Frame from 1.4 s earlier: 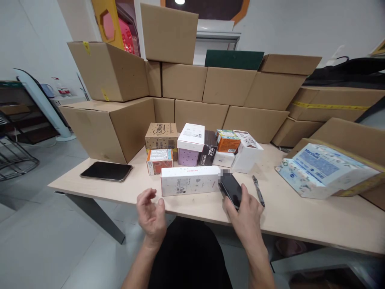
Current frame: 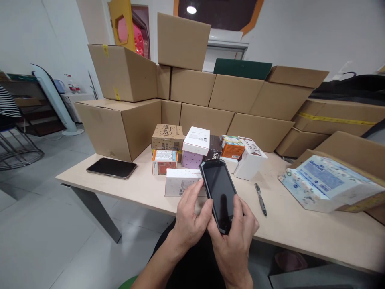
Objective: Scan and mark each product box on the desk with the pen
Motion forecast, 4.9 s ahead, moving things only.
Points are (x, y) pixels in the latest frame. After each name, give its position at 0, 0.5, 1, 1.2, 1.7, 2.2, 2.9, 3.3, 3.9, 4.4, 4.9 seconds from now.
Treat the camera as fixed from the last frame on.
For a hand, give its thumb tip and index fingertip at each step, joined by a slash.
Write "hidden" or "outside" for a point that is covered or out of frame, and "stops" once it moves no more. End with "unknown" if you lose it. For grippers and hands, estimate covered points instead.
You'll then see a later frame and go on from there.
black rugged handheld scanner: (220, 194) (216, 192) (247, 196) (236, 200) (236, 202) (237, 197) stops
flat white product box: (183, 181) (183, 181) (183, 181) (194, 182) (198, 186) (301, 189) (290, 179) (300, 185) stops
white and brown Super Meal box: (251, 158) (251, 158) (251, 158) (251, 158) (251, 158) (251, 158) (251, 158) (248, 157) (270, 164) (193, 188) (195, 187)
left hand: (207, 201)/(204, 180) (205, 201)/(200, 179) (166, 190)/(151, 174) (171, 189)/(158, 168) (175, 191)/(169, 172) (188, 197)/(184, 175) (192, 194)/(192, 181) (190, 195)/(192, 185) (180, 187)/(178, 178) (156, 184)/(165, 175) (164, 185)/(165, 173)
right hand: (210, 214)/(236, 196) (209, 213)/(235, 195) (236, 208)/(262, 197) (231, 207)/(249, 197) (230, 205)/(242, 190) (297, 221)/(305, 220) (289, 186)/(317, 183) (243, 158)/(260, 151) (277, 194)/(329, 176) (214, 198)/(219, 173) (216, 200)/(219, 181)

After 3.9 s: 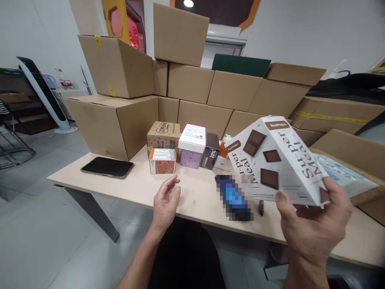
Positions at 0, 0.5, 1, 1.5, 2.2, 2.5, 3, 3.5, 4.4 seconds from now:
black and gray pen: (261, 207) (261, 207) (261, 207) (261, 207) (261, 207) (261, 207) (261, 207) (261, 207) (265, 190)
white and brown Super Meal box: (274, 163) (192, 188) (193, 187) (195, 187) (196, 188) (196, 188) (198, 188) (198, 190) (198, 178)
left hand: (179, 187)/(176, 177) (154, 183)/(163, 175) (162, 185)/(163, 172) (163, 182)/(167, 174) (162, 188)/(166, 174) (173, 196)/(165, 172) (175, 198)/(166, 172) (177, 205)/(161, 170) (177, 186)/(166, 166)
right hand: (277, 192)/(328, 174) (214, 197)/(218, 171) (215, 199)/(218, 179) (214, 203)/(217, 183) (210, 210)/(218, 188) (213, 204)/(220, 188) (216, 201)/(223, 186) (225, 186)/(220, 191) (264, 185)/(267, 179)

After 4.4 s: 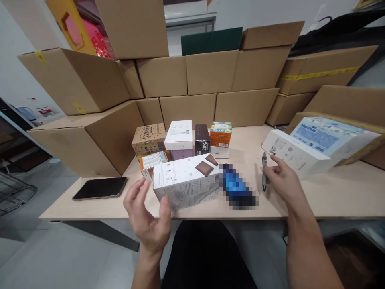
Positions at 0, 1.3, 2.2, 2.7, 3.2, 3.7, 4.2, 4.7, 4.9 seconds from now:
black and gray pen: (264, 171) (209, 144) (265, 153) (253, 180) (250, 183) stops
black rugged handheld scanner: (238, 187) (238, 187) (238, 187) (238, 187) (229, 186) (234, 185) (189, 193) (192, 195) (193, 195)
white and brown Super Meal box: (187, 181) (180, 178) (185, 180) (186, 182) (187, 180) (184, 180) (162, 178) stops
left hand: (167, 195)/(149, 179) (199, 184)/(196, 175) (199, 185)/(197, 175) (197, 185)/(197, 175) (196, 183)/(197, 173) (193, 186)/(194, 171) (178, 192)/(176, 176) stops
right hand: (262, 166)/(265, 158) (197, 148)/(201, 157) (242, 143)/(239, 140) (262, 175)/(248, 167) (225, 195)/(237, 176) (227, 200)/(255, 171) (190, 208)/(213, 180) (191, 207)/(213, 184) (189, 207)/(212, 183)

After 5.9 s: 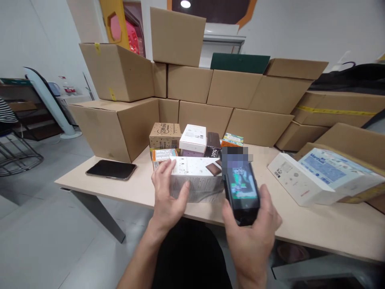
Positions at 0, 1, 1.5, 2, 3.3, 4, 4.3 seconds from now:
black rugged handheld scanner: (241, 185) (227, 191) stops
white and brown Super Meal box: (194, 178) (199, 183) (303, 178) hidden (289, 174) stops
small orange box with green and yellow face: (232, 141) (232, 141) (232, 141) (232, 141) (200, 180) stops
left hand: (185, 181)/(176, 161) (186, 198)/(167, 161) (209, 194)/(199, 163) (200, 190)/(201, 178) (180, 189)/(184, 178) (189, 188)/(188, 171) (185, 191)/(184, 175)
right hand: (225, 200)/(264, 184) (224, 212)/(242, 181) (303, 200)/(340, 189) unknown

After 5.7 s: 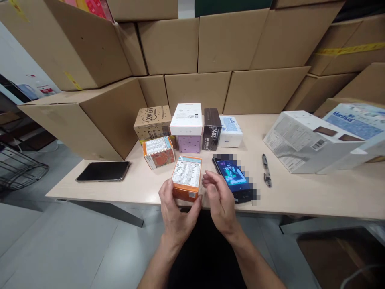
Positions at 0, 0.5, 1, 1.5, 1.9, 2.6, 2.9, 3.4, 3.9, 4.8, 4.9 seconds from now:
black and gray pen: (266, 171) (267, 166) (290, 170) (247, 197) (238, 169) (202, 152) (196, 153) (205, 160) (260, 170) (232, 174) (232, 174)
black rugged handheld scanner: (234, 177) (234, 177) (234, 177) (234, 177) (234, 177) (234, 177) (234, 177) (234, 177) (234, 177) (226, 178) (226, 179)
small orange box with green and yellow face: (187, 178) (195, 177) (196, 178) (196, 178) (193, 179) (193, 178) (193, 178) (194, 178) stops
left hand: (197, 197)/(169, 181) (198, 201)/(215, 187) (191, 191)/(189, 181) (191, 188)/(191, 179) (192, 188)/(192, 178) (192, 188)/(193, 177) stops
right hand: (211, 188)/(206, 175) (260, 167)/(267, 156) (291, 163)/(288, 156) (236, 177)/(236, 176) (235, 154)/(230, 151) (196, 153)/(197, 160) (195, 154)/(197, 163) (208, 151)/(205, 153) (272, 169)/(255, 155) (230, 188)/(240, 166) (231, 188)/(243, 166)

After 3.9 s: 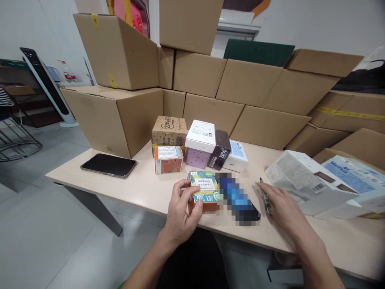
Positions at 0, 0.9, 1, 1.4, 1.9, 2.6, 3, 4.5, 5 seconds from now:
black and gray pen: (265, 197) (254, 192) stops
black rugged handheld scanner: (238, 199) (234, 197) (235, 198) (247, 198) (237, 184) (294, 217) (289, 218) (223, 196) (223, 198)
left hand: (197, 200)/(200, 189) (198, 200)/(201, 188) (198, 200)/(202, 188) (199, 200)/(202, 188) (200, 202)/(203, 190) (200, 201)/(203, 189) (201, 201)/(203, 189) (202, 200)/(207, 181) (202, 200)/(207, 181)
right hand: (272, 201)/(257, 183) (230, 210)/(244, 191) (232, 210)/(246, 191) (238, 207)/(261, 191) (245, 201)/(254, 189) (316, 258)/(256, 195) (281, 249)/(252, 200) (211, 209)/(237, 189) (215, 211)/(238, 188)

